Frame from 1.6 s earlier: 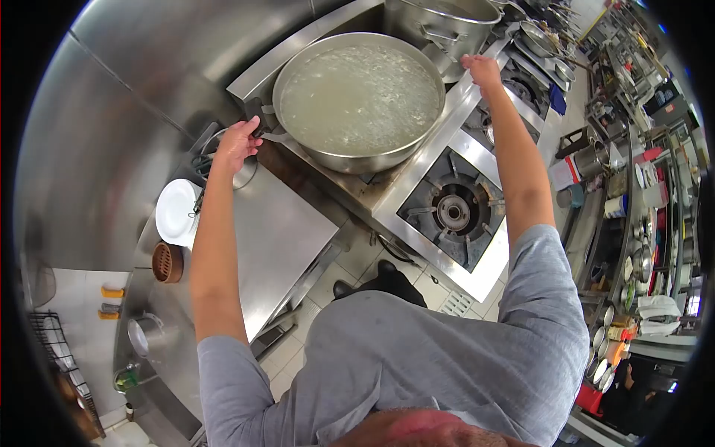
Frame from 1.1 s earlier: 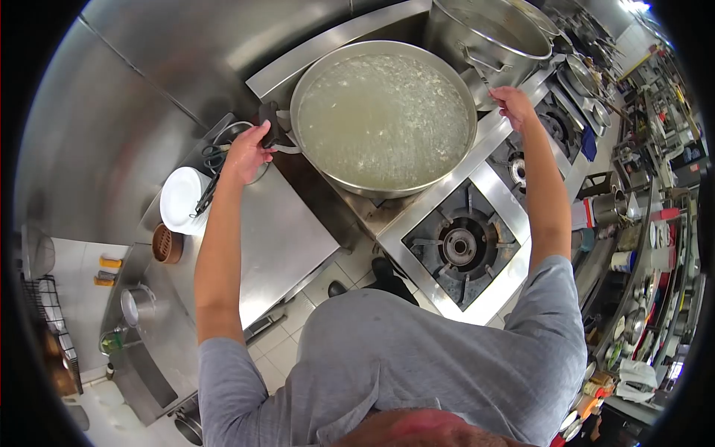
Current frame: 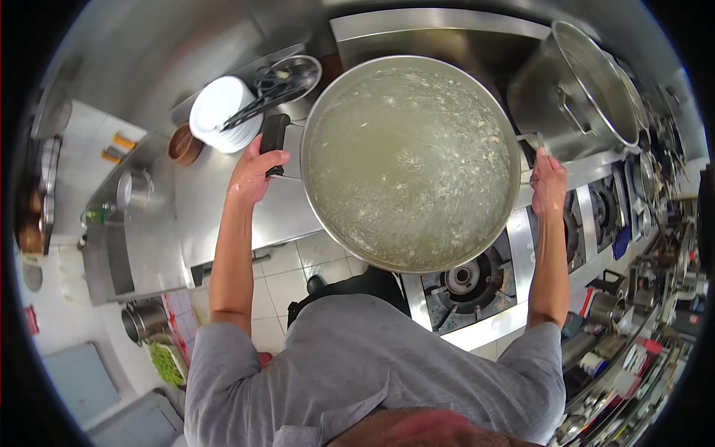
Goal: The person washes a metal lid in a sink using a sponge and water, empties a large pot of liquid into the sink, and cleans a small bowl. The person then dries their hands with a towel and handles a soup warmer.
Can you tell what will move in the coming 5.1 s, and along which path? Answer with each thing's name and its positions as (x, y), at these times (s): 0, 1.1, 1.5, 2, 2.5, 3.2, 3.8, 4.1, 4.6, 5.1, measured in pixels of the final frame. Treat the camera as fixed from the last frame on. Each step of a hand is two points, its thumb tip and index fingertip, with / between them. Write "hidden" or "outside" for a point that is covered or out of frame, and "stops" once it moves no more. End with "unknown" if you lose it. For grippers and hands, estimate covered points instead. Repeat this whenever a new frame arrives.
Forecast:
large steel pot with black handles: (410, 163) (274, 257) (287, 243) (238, 249) (192, 247) (182, 247) (180, 244) (178, 240) (172, 208) (171, 183)
left hand: (284, 155)/(283, 137) (190, 340)/(183, 331) (229, 362)/(215, 357) (189, 341)/(177, 333) (136, 305)/(134, 301) (117, 285)/(117, 289) (102, 262)/(105, 269) (94, 243)/(100, 251) (88, 195)/(90, 203) (94, 165)/(92, 175)
right hand: (541, 147)/(540, 171) (345, 100)/(364, 116) (309, 115)/(327, 127) (274, 147)/(289, 159) (241, 156)/(252, 169) (230, 157)/(239, 166) (228, 149)/(234, 156) (227, 144)/(233, 149) (233, 134)/(241, 134) (239, 132)/(245, 132)

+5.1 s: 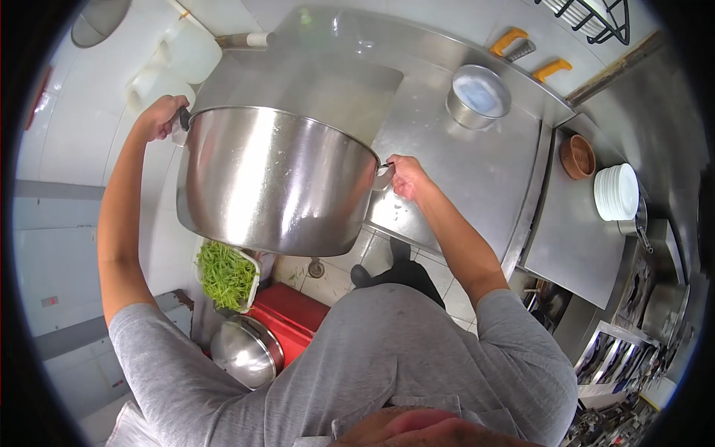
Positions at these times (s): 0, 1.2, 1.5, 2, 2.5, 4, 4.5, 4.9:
large steel pot with black handles: (276, 182) (278, 183) (277, 190) (282, 129) (310, 110) (295, 110) stops
metal container with suds and blue sponge: (478, 97) (478, 97) (478, 97) (478, 97) (478, 97) (318, 96) (333, 98) (333, 93)
chrome faucet with lever: (357, 38) (357, 38) (357, 38) (357, 38) (357, 38) (357, 38) (342, 41) (320, 32)
left hand: (185, 101)/(177, 114) (188, 99)/(177, 113) (185, 98)/(180, 110) (180, 97)/(179, 97) (218, 86)/(215, 87) (283, 109)/(293, 105) (302, 105)/(309, 104) (305, 97)/(310, 98)
right hand: (388, 159)/(395, 166) (390, 163)/(396, 172) (390, 165)/(395, 172) (397, 131)/(392, 146) (406, 119)/(405, 125) (349, 58)/(355, 69) (359, 43)/(361, 49) (360, 41)/(362, 34)

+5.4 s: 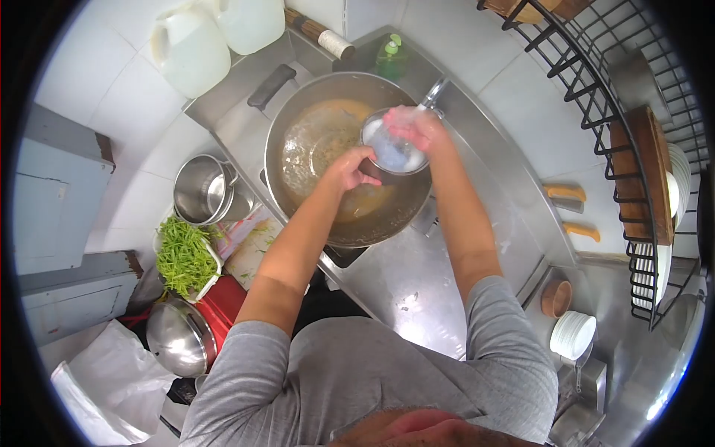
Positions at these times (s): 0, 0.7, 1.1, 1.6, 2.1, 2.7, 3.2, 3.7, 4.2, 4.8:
metal container with suds and blue sponge: (394, 143) (398, 145) (392, 149) (386, 152) (389, 167) (390, 249) (443, 377) (472, 431) (454, 438) (454, 438)
chrome faucet with lever: (433, 98) (433, 98) (436, 104) (434, 103) (432, 103) (416, 104) (416, 104) (416, 104) (416, 104) hidden
left hand: (377, 155)/(380, 149) (378, 158)/(381, 151) (369, 163)/(371, 156) (363, 167)/(367, 159) (358, 185)/(362, 168) (346, 260)/(363, 243) (414, 365)/(423, 360) (463, 419)/(468, 411) (484, 418)/(482, 410) outside
right hand: (399, 110)/(389, 115) (415, 104)/(412, 107) (444, 116)/(448, 109) (437, 116)/(442, 111) (444, 110)/(440, 113) (476, 200)/(464, 205) (389, 437)/(386, 433) outside outside outside

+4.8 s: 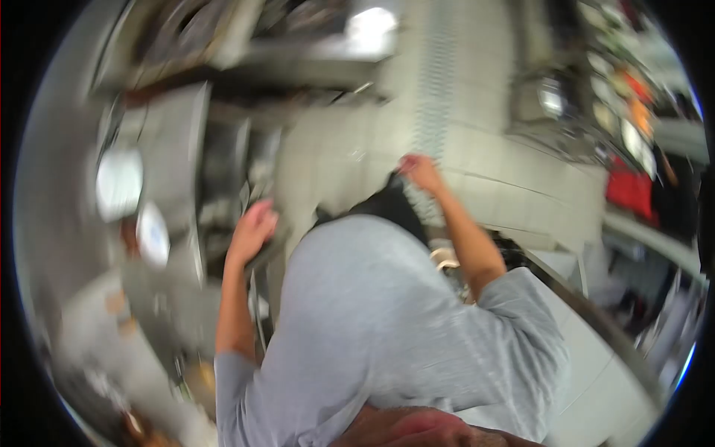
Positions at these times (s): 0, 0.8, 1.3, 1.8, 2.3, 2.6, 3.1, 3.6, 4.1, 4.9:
small steel bowl: hidden (663, 91) (663, 91) (660, 87) (663, 90) (663, 88) (682, 102) (656, 91) (504, 189) (315, 392)
left hand: (273, 218)/(272, 205) (517, 56)/(508, 47) (548, 51)/(537, 46) (559, 118)/(545, 119) (572, 133)/(559, 138) (565, 137)/(551, 139) (572, 114)/(559, 114) (595, 99)/(578, 97) (496, 214)/(469, 191) (333, 401)/(328, 396)
right hand: (404, 166)/(403, 163) (583, 234)/(580, 237) (680, 166)/(679, 168) (658, 89)/(659, 88) (656, 83)/(655, 83) (663, 87)/(663, 88) (677, 105)/(680, 111) (662, 119)/(666, 115) (552, 185)/(552, 181) (247, 373)/(249, 367)

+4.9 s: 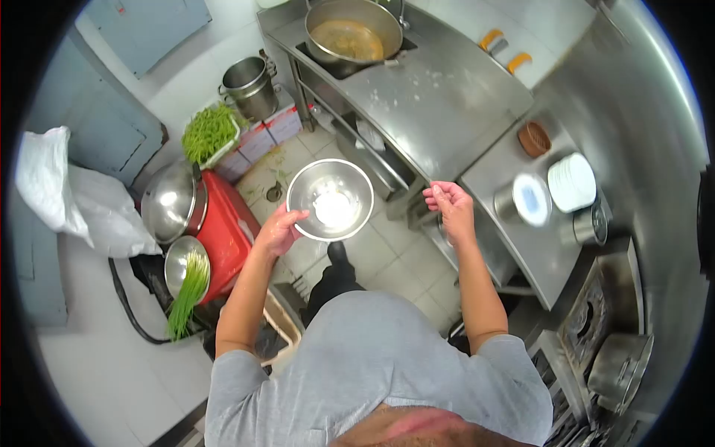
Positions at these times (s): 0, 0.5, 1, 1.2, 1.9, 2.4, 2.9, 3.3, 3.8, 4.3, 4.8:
small steel bowl: (330, 200) (333, 41) (361, 18) (366, 23) (374, 36) (378, 38) (379, 32) (372, 28) (371, 24) (419, 53) (497, 222)
left hand: (306, 217)/(308, 202) (317, 44)/(318, 45) (352, 18)/(350, 22) (357, 22)/(356, 24) (364, 34)/(364, 35) (368, 31)/(370, 30) (367, 27)/(368, 29) (360, 24)/(362, 26) (359, 21)/(361, 23) (405, 46)/(409, 50) (466, 161)/(471, 170)
right hand: (436, 187)/(432, 185) (421, 44)/(417, 50) (407, 20)/(406, 27) (405, 23)/(406, 26) (375, 14)/(372, 17) (377, 10)/(373, 14) (406, 15)/(409, 16) (405, 23)/(405, 26) (412, 20)/(411, 24) (414, 66)/(418, 56) (465, 248)/(473, 245)

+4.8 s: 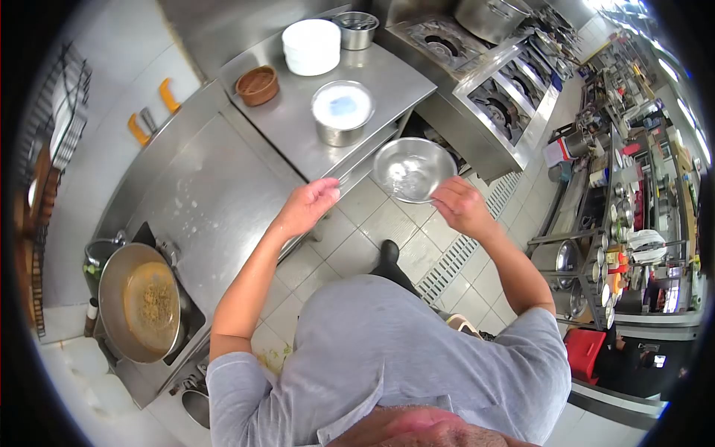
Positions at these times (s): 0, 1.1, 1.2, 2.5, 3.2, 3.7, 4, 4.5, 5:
small steel bowl: (414, 170) outside outside outside (491, 26) (497, 30) (503, 40) (495, 46) (455, 28)
left hand: (335, 194)/(336, 184) (338, 65)/(328, 61) (342, 66)/(328, 62) (370, 30)/(352, 30) (374, 21)/(360, 20) (376, 22)/(361, 22) (374, 22)/(360, 20) (363, 22)/(351, 20) (352, 33)/(338, 29)
right hand: (437, 204)/(436, 197) outside outside (482, 3)/(481, 2) (500, 29)/(497, 27) (504, 34)/(503, 34) (510, 45)/(508, 45) (507, 56)/(507, 56) (468, 35)/(465, 35)

